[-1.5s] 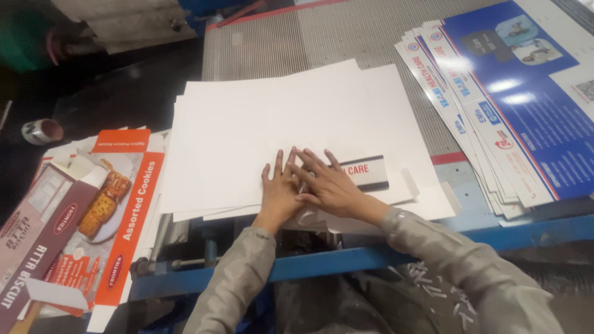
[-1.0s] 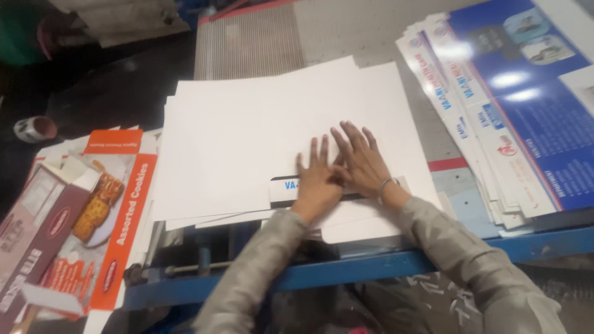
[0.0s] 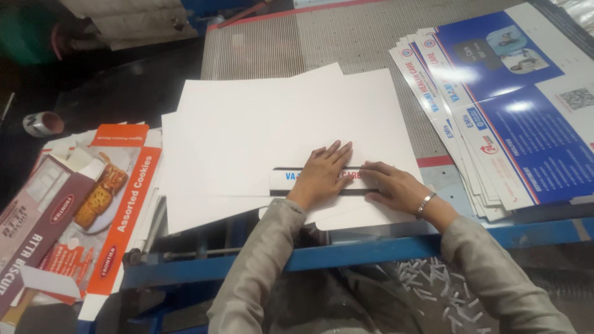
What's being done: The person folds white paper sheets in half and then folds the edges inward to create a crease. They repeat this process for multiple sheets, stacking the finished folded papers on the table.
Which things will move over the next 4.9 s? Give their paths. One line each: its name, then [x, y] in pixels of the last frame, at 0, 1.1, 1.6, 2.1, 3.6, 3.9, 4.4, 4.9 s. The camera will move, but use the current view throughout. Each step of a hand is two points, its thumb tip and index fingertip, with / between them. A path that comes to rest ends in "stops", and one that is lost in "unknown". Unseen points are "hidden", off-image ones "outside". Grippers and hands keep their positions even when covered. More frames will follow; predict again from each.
white and blue printed paper folder: [297, 139] [291, 127] [397, 121] [518, 115] stops
white and blue printed paper folder: hidden [320, 181] [320, 181] [308, 143] [312, 143] stops
left hand: [352, 177]/[349, 150] [290, 163]/[281, 149] [290, 170]/[268, 147] [365, 213]/[346, 171] [362, 183]/[361, 176] stops
right hand: [367, 193]/[362, 172] [411, 160]/[400, 159] unknown

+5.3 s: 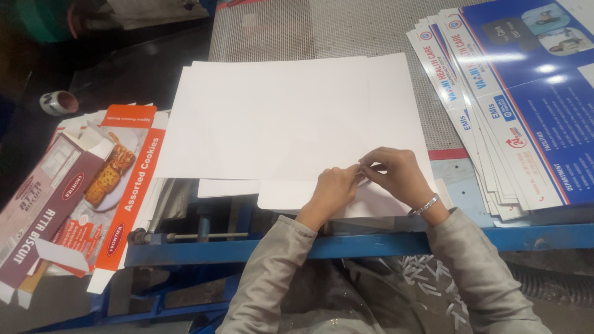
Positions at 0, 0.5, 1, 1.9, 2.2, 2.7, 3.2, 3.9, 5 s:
white tape backing strip: hidden hidden [387, 170] [501, 243] [501, 243] [501, 243] [501, 243] [501, 243] hidden
left hand: [362, 175]/[359, 170] [362, 176]/[359, 169] [364, 178]/[359, 174] [364, 182]/[358, 170] [299, 179]/[287, 173] [307, 164]/[288, 144] [341, 157]/[328, 135] [342, 162]/[346, 135] [352, 173]/[337, 138]
right hand: [364, 167]/[362, 163] [363, 169]/[361, 163] [400, 171]/[405, 164] [369, 179]/[371, 174] [378, 170]/[381, 164] [379, 168]/[386, 172] [381, 167]/[394, 171] [334, 146]/[341, 114] [375, 178]/[365, 162]

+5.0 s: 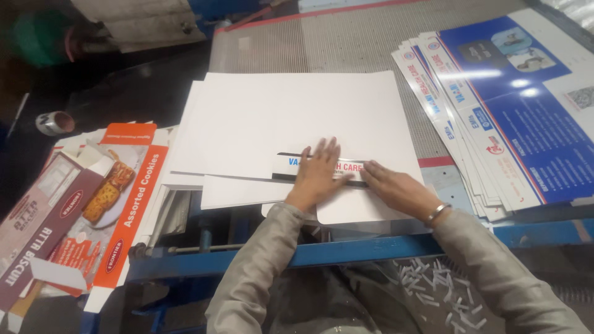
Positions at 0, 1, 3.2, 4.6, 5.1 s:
white and blue printed paper folder: [243, 191] [243, 191] [309, 145] [283, 127] [286, 130]
left hand: [353, 181]/[338, 149] [374, 174]/[365, 167] [351, 231]/[352, 172] [350, 204]/[348, 179] [374, 171]/[367, 168]
right hand: [375, 186]/[365, 170] [374, 174]/[373, 167] unknown

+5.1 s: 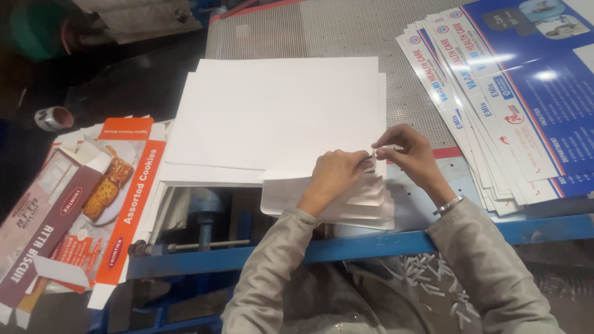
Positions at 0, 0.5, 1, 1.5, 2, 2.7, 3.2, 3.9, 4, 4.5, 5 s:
white tape backing strip: hidden hidden hidden hidden [370, 167] [485, 259] hidden hidden hidden hidden hidden
left hand: [372, 162]/[366, 159] [367, 166]/[361, 162] [366, 167]/[360, 164] [365, 169]/[359, 168] [364, 169]/[359, 165] [366, 168]/[360, 165] [367, 160]/[363, 160] [319, 146]/[316, 126] [326, 149]/[322, 128] [325, 162]/[327, 143] [347, 150]/[346, 124]
right hand: [377, 155]/[379, 145] [370, 158]/[369, 152] [369, 162]/[369, 159] [372, 164]/[368, 158] [369, 165]/[366, 159] [474, 228]/[467, 213] [371, 170]/[372, 163] [380, 155]/[387, 158] [380, 154]/[386, 157] [314, 149]/[313, 122] [332, 140]/[335, 114]

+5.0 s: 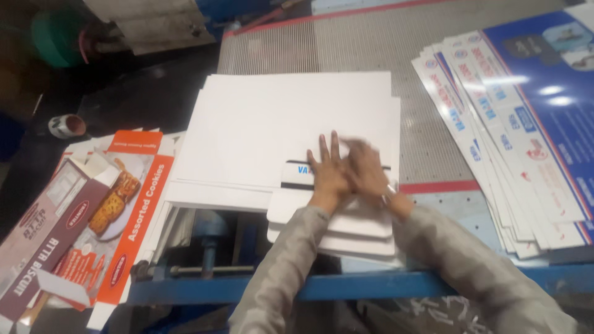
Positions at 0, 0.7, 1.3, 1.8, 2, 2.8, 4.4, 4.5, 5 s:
white and blue printed paper folder: [290, 132] [296, 130] [283, 141] [281, 149] [284, 147] [290, 151] [509, 55] [547, 56] outside
left hand: [355, 173]/[354, 144] [358, 169]/[358, 153] [380, 198]/[374, 171] [384, 185]/[370, 181] [391, 193]/[379, 186] [391, 199]/[376, 199] [252, 167]/[246, 156] [255, 168]/[248, 157] [266, 172]/[262, 166]
right hand: [339, 163]/[343, 135] [351, 147]/[351, 124] [386, 193]/[378, 176] [392, 183]/[392, 175] [392, 181]/[390, 176] [386, 197]/[390, 191] outside outside outside

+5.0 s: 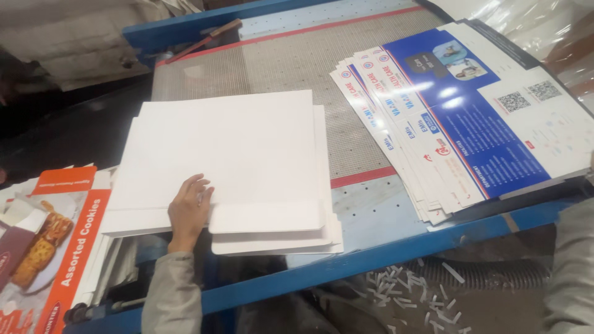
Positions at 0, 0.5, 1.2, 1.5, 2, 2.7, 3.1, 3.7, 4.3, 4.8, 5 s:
white and blue printed paper folder: [483, 107] [474, 107] [465, 103] [456, 108] [441, 108] stops
stack of blue printed folders: [459, 125] [458, 122] [450, 119] [444, 121] [428, 122] stops
left hand: [211, 189]/[208, 184] [208, 194]/[206, 191] [208, 197]/[206, 193] [226, 190]/[212, 178] [306, 238]/[295, 196] [312, 225]/[304, 197] [320, 221]/[308, 198] [318, 215]/[306, 198] [291, 219]/[278, 185] [324, 194]/[319, 193] [317, 192]/[314, 189]
right hand: [548, 114]/[582, 102] [523, 128]/[559, 109] [509, 131]/[537, 112] [528, 131]/[535, 127] [347, 225]/[327, 203] [331, 213]/[321, 202] [328, 211]/[319, 200] [328, 208]/[322, 201] [325, 197]/[323, 191] [328, 192]/[327, 188] [325, 190]/[322, 180]

